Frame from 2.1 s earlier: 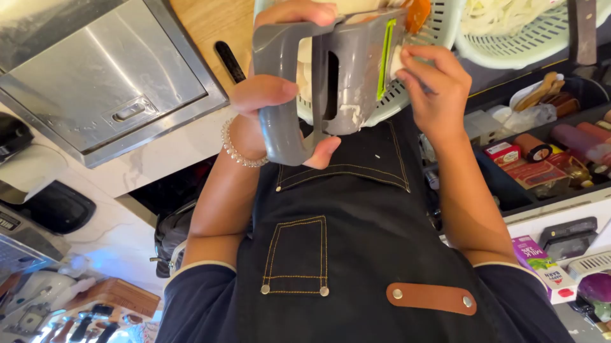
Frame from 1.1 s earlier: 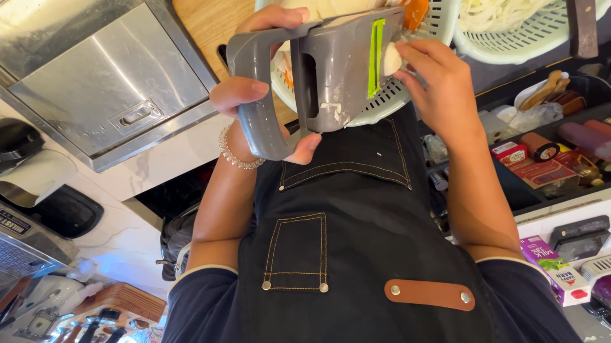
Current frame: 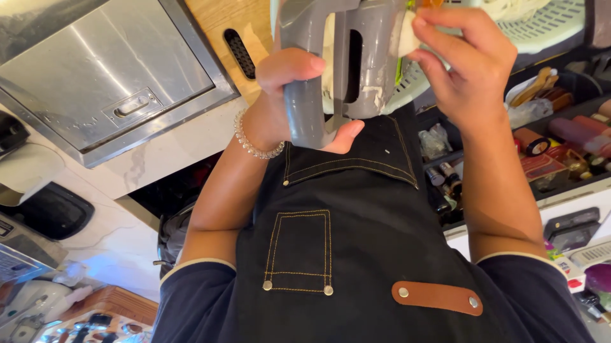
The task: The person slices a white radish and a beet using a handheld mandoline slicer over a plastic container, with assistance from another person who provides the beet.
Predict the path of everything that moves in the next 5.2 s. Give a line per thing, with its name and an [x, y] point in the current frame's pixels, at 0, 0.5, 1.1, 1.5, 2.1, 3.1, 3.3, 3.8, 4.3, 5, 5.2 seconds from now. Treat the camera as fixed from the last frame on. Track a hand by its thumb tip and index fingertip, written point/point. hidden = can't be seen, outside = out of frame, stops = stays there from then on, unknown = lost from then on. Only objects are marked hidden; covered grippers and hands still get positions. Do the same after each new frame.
gray mandoline slicer with green blade: [351, 59] [347, 60] [335, 59] [331, 61] [331, 45] [354, 57] [404, 93] [488, 129] [462, 134] [194, 88] [168, 95]
white radish piece: [408, 34] [401, 48] [394, 33] [392, 61] [396, 27] [411, 45] [429, 45] [471, 45] [517, 44] [587, 6] outside
left hand: [354, 128]/[311, 73] [354, 122]/[305, 64] [336, 127]/[297, 68] [346, 123]/[297, 61] [345, 118]/[288, 57] [346, 123]/[281, 62] [411, 173]/[417, 58] [527, 223]/[559, 292] [435, 256]/[452, 322] [100, 218]/outside [101, 228]/outside
right hand: [411, 51]/[422, 26] [400, 58]/[409, 39] [404, 49]/[412, 28] [395, 73]/[401, 50] [408, 45]/[412, 24] [410, 63]/[416, 32] [421, 61]/[425, 33] [555, 181]/[572, 140] [540, 49]/[508, 35] outside outside

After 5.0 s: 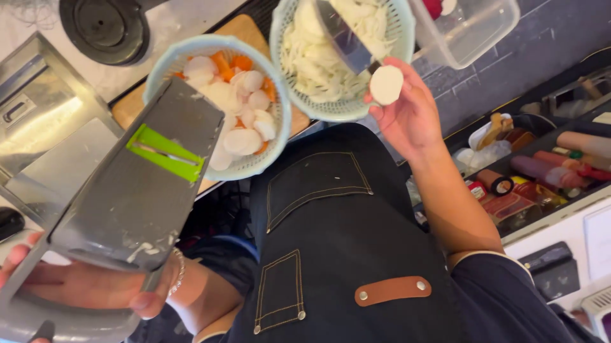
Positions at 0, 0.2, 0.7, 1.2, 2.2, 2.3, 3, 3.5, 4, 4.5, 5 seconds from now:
gray mandoline slicer with green blade: [129, 205] [116, 212] [140, 221] [203, 207] [303, 115] [304, 114] [307, 116] [207, 175] [127, 227] [64, 222] [94, 192]
white radish piece: [386, 85] [429, 48] hidden hidden hidden hidden hidden hidden hidden hidden hidden
peeled red beet with ridged surface: [432, 8] [432, 8] [432, 8] [432, 8] [432, 8] [432, 8] [432, 8] [432, 8] [432, 8] [432, 8] [351, 31]
left hand: [58, 313]/outside [65, 322]/outside [138, 289]/[68, 275] [230, 312]/[101, 301] [194, 151]/[196, 129] [192, 159]/[192, 140] [215, 137]/[202, 112] [156, 157]/[144, 155] [129, 257]/[55, 200] [59, 289]/outside [79, 269]/outside
right hand: [407, 78]/[391, 56] [443, 49]/[443, 27] [383, 71]/[380, 53] [253, 201]/[205, 129] [304, 154]/[315, 101] [306, 154]/[314, 100] [311, 159]/[316, 105] [209, 196]/[209, 127] [176, 234]/[133, 157] [204, 169]/[178, 109] [351, 56]/[375, 11]

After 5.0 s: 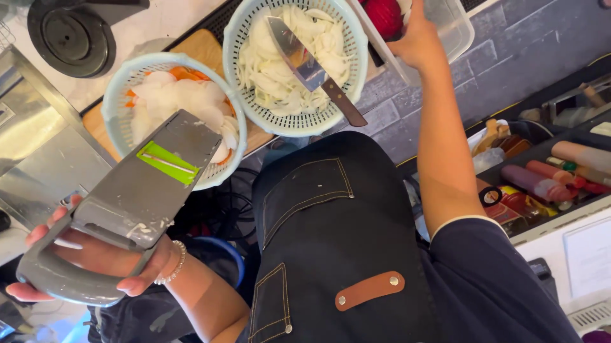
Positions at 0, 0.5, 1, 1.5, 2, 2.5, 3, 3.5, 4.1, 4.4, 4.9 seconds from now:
gray mandoline slicer with green blade: [134, 200] [139, 202] [145, 204] [137, 207] [140, 208] [139, 205] [146, 199] [195, 192] [218, 174] [221, 174] [223, 174]
peeled red beet with ridged surface: [382, 17] [376, 13] [375, 10] [369, 7] [384, 0] [423, 5] [400, 53] [324, 104] [267, 162] [275, 150] [282, 151]
left hand: [126, 278]/[3, 287] [111, 280]/[25, 271] [106, 292]/[39, 256] [144, 266]/[39, 282] [148, 261]/[45, 279] [113, 283]/[44, 247] [127, 257]/[52, 233] [216, 248]/[125, 240] [240, 217]/[159, 194] [236, 209]/[163, 192] [227, 201]/[162, 183]
right hand: [379, 44]/outside [366, 36]/outside [365, 15]/outside outside outside outside [449, 32]/[429, 0] [366, 67]/[339, 64] [257, 156]/[253, 133] [257, 142]/[257, 122] [262, 144]/[260, 126]

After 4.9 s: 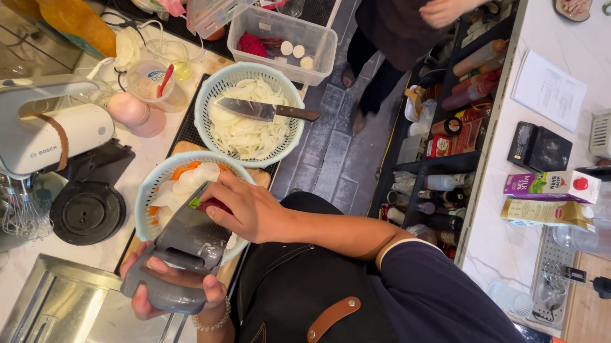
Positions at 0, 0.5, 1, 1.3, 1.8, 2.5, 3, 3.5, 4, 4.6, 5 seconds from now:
peeled red beet with ridged surface: [215, 206] [217, 206] [218, 209] [218, 209] [222, 207] [228, 206] [257, 146] [264, 149] [245, 177] [241, 181] [232, 182]
left hand: [197, 269]/[136, 282] [203, 270]/[139, 285] [207, 274]/[139, 291] [207, 275]/[139, 292] [207, 275]/[135, 297] [213, 282]/[139, 299] [218, 281]/[144, 303] [222, 277]/[150, 295] [221, 278]/[148, 296] [219, 281]/[146, 299] [215, 286]/[137, 307]
right hand: [211, 212]/[206, 201] [213, 213]/[206, 201] [214, 208]/[211, 197] [215, 208]/[213, 198] [215, 201]/[215, 195] [222, 188]/[214, 181] [282, 119]/[240, 133] [289, 125]/[252, 130] [259, 180]/[233, 147] [254, 208]/[234, 149] [244, 215]/[230, 147]

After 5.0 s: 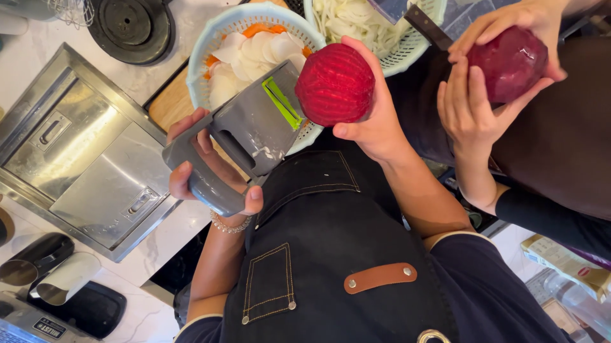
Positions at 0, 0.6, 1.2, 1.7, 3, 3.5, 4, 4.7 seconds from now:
gray mandoline slicer with green blade: [243, 133] [252, 131] [239, 137] [231, 128] [369, 49] [254, 111] [140, 173] [156, 167]
peeled red beet with ridged surface: [335, 85] [371, 117] [451, 71] [443, 69] hidden hidden [490, 61] [499, 60]
left hand: [264, 189]/[181, 169] [271, 185]/[191, 163] [262, 184]/[182, 166] [246, 174]/[165, 151] [394, 70]/[367, 45] unknown
right hand: [338, 132]/[349, 40] [353, 175]/[409, 71] [470, 132]/[481, 41] [470, 125]/[456, 41] [537, 80]/[494, 50] [531, 84]/[485, 51] [533, 84]/[486, 50] [546, 90]/[496, 45]

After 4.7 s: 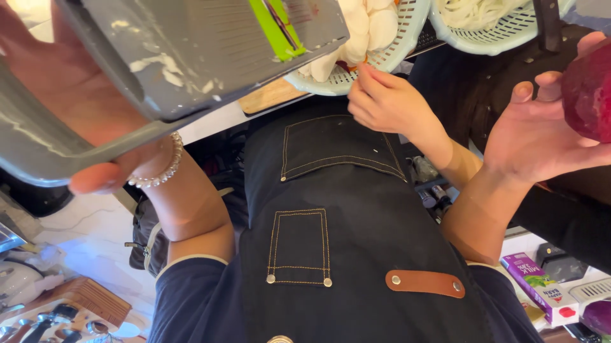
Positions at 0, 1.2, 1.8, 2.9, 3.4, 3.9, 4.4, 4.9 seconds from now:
gray mandoline slicer with green blade: [177, 57] [191, 57] [237, 45] [313, 55] [316, 55] [318, 52] [311, 51] [193, 15]
peeled red beet with ridged surface: [589, 92] [598, 101] [589, 97] [547, 95] [550, 96] [550, 96] [551, 95] [553, 88]
left hand: [94, 191]/outside [167, 154]/outside [221, 141]/[46, 26] [290, 156]/[148, 18] [293, 155]/[155, 20] [294, 155]/[155, 22] [287, 158]/[143, 28] [98, 160]/outside
right hand: outside/[594, 75] outside/[599, 81] [607, 157]/[579, 85] [572, 153]/[574, 68] [574, 152]/[578, 66] [574, 152]/[573, 66] [576, 149]/[574, 61] [571, 139]/[575, 76]

